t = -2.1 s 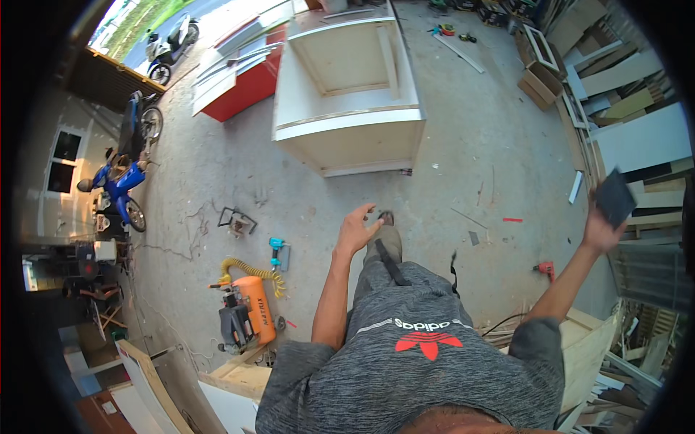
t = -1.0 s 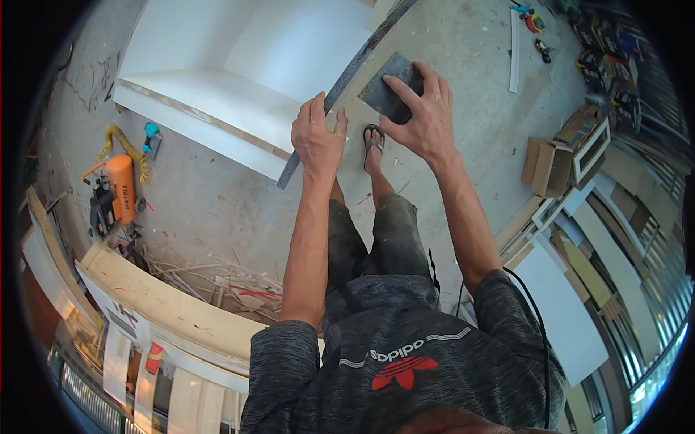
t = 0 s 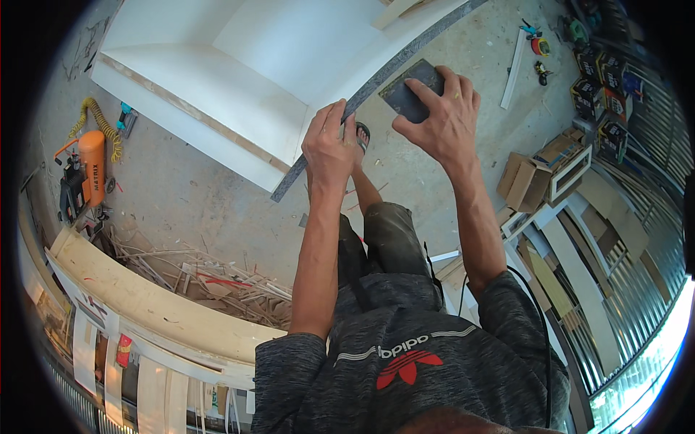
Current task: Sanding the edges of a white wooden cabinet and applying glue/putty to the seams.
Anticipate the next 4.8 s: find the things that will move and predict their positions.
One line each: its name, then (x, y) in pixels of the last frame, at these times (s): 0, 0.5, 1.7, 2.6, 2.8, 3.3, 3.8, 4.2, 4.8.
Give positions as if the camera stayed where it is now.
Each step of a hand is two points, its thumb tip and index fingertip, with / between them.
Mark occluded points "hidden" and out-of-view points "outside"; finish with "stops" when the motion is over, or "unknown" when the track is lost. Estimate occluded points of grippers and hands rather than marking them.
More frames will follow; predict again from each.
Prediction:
dark square glue spreader: (412, 92) (409, 72) (381, 102) (360, 131) (357, 131) (363, 130) (449, 99) (450, 56) (440, 79)
long thin edge banding strip: (371, 86) (368, 87) (359, 93) (359, 93) (359, 91) (365, 92) (370, 88) (381, 80) (367, 88)
left hand: (349, 117)/(342, 101) (351, 117)/(343, 101) (341, 128)/(334, 114) (327, 153)/(312, 137) (325, 152)/(314, 138) (325, 151)/(317, 139) (323, 150)/(316, 137) (323, 150)/(314, 138) (324, 161)/(301, 141)
right hand: (407, 119)/(412, 83) (405, 102)/(408, 65) (376, 131)/(380, 93) (359, 160)/(360, 123) (356, 159)/(356, 122) (357, 160)/(362, 124) (476, 109)/(438, 69) (479, 64)/(455, 36) (440, 90)/(456, 56)

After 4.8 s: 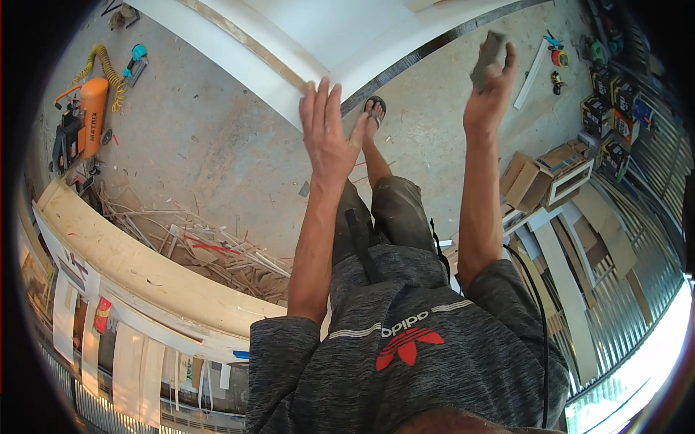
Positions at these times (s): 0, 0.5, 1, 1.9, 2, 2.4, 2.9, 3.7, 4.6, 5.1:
dark square glue spreader: (489, 61) (382, 113) (384, 108) (405, 120) (423, 131) (363, 132) (361, 121) (369, 129) (363, 134) (355, 127)
long thin edge banding strip: (418, 53) (422, 54) (422, 57) (419, 55) (424, 55) (447, 39) stops
left hand: (361, 114)/(344, 89) (336, 132)/(331, 117) (350, 122)/(342, 107) (349, 124)/(337, 106) (351, 126)/(336, 103) (420, 75)/(413, 57) (423, 73)/(422, 65) (421, 83)/(422, 80) stops
right hand: (489, 69)/(505, 44) (375, 139)/(381, 104) (376, 132)/(383, 97) (397, 144)/(407, 113) (415, 152)/(425, 121) (365, 159)/(376, 123) (356, 155)/(363, 113) (365, 158)/(379, 117) (363, 165)/(376, 119) (345, 162)/(358, 120)

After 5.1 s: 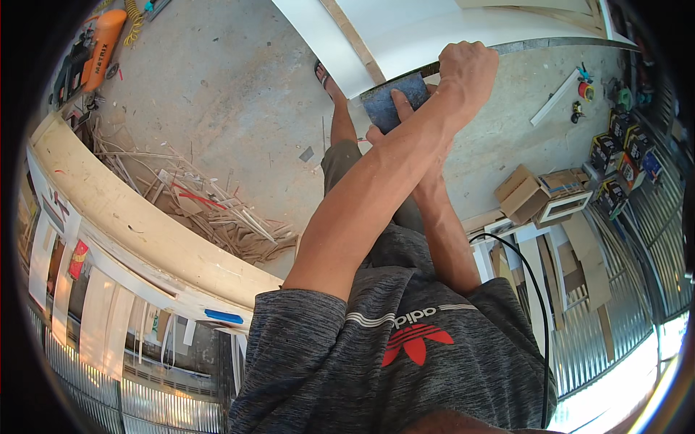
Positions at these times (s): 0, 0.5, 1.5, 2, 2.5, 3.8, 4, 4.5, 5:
dark square glue spreader: (393, 103) (394, 107) (400, 112) (413, 140) (476, 109) (400, 118) (384, 113) (387, 106) (416, 95)
long thin edge banding strip: (504, 48) (506, 49) (509, 49) (504, 44) outside (397, 11) (399, 11) (408, 10) (411, 6)
left hand: (467, 77)/(471, 76) (470, 78)/(474, 76) (472, 74)/(476, 73) (453, 61)/(450, 59) (360, 28)/(355, 18) (378, 25)/(366, 23) (380, 26)/(368, 23) (385, 27)/(373, 22) (372, 28)/(363, 21)
right hand: (373, 136)/(399, 97) (375, 138)/(397, 98) (391, 139)/(410, 101) (395, 156)/(412, 123) (455, 124)/(479, 99) (385, 139)/(401, 106) (371, 140)/(388, 106) (371, 134)/(390, 99) (398, 120)/(418, 86)

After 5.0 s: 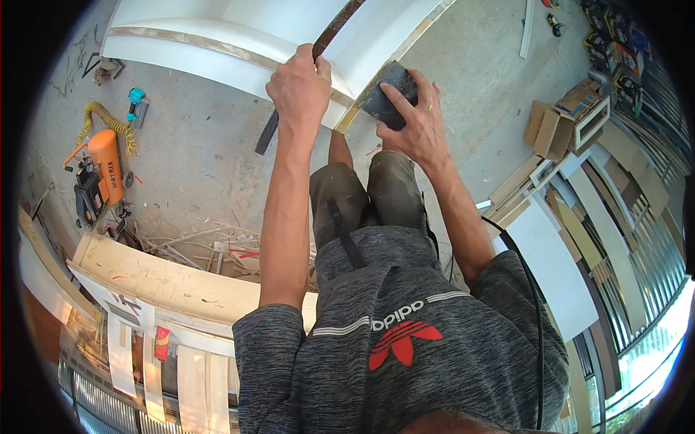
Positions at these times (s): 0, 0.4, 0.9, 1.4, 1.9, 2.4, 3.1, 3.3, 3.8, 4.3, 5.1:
dark square glue spreader: (389, 95) (386, 95) (380, 100) (405, 95) (399, 72) (413, 63) (423, 67) (412, 64) (430, 57) (429, 48) (444, 47)
long thin edge banding strip: (337, 24) (335, 22) (334, 26) (343, 14) (343, 14) (343, 14) (339, 15) (338, 16) (335, 14) (335, 14) (340, 5)
left hand: (320, 61)/(309, 59) (315, 62)/(305, 57) (317, 62)/(307, 56) (315, 64)/(306, 60) (313, 65)/(304, 59) (311, 67)/(302, 60) (308, 70)/(299, 63) (308, 70)/(299, 63) (306, 70)/(296, 63) stops
right hand: (386, 124)/(385, 88) (382, 124)/(385, 87) (381, 130)/(379, 94) (398, 123)/(401, 87) (397, 100)/(397, 65) (409, 92)/(411, 55) (416, 94)/(419, 59) (410, 91)/(413, 57) (422, 85)/(429, 49) (426, 76)/(430, 39) (437, 73)/(446, 37)

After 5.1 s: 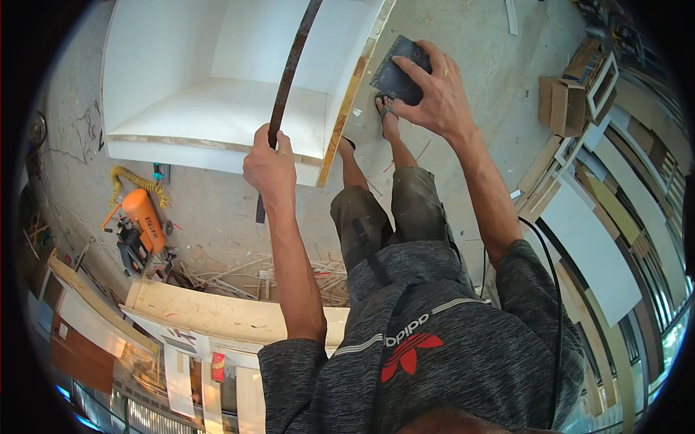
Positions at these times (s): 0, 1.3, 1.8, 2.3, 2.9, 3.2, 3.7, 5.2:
dark square glue spreader: (401, 71) (386, 34) (382, 33) (388, 21) (396, 49) (398, 8) (399, 9) outside
long thin edge banding strip: (293, 59) (296, 41) (297, 34) (296, 32) (296, 32) (296, 33) (296, 35) outside
right hand: (403, 100)/(399, 60) (391, 63)/(383, 25) (388, 65)/(382, 27) (394, 51)/(387, 14) (400, 75)/(393, 39) (401, 42)/(395, 2) (408, 38)/(400, 1) outside

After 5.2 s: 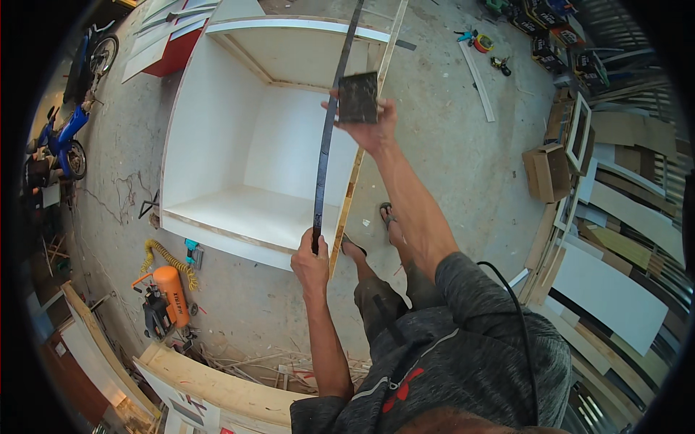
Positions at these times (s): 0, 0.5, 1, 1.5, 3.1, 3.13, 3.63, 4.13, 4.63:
dark square glue spreader: (357, 98) (375, 85) (345, 54) (287, 20) (282, 130) (279, 144) (175, 202) (264, 327) (204, 381)
long thin edge banding strip: (329, 125) (338, 146) (294, 136) (259, 89) (247, 156) (247, 156) hidden hidden hidden
left hand: (320, 239)/(313, 230) (312, 243)/(306, 234) (277, 226)/(269, 219) (262, 173)/(254, 169) (373, 344)/(370, 367) (387, 349)/(387, 370) (447, 296)/(451, 290) (297, 357)/(295, 350) (240, 417)/(251, 420)
right hand: (378, 98)/(343, 84) (386, 82)/(364, 80) (353, 48)/(332, 48) (288, 10)/(284, 10) (271, 138)/(273, 136) (268, 145)/(272, 146) (168, 201)/(164, 204) (252, 324)/(262, 330) (194, 381)/(202, 381)

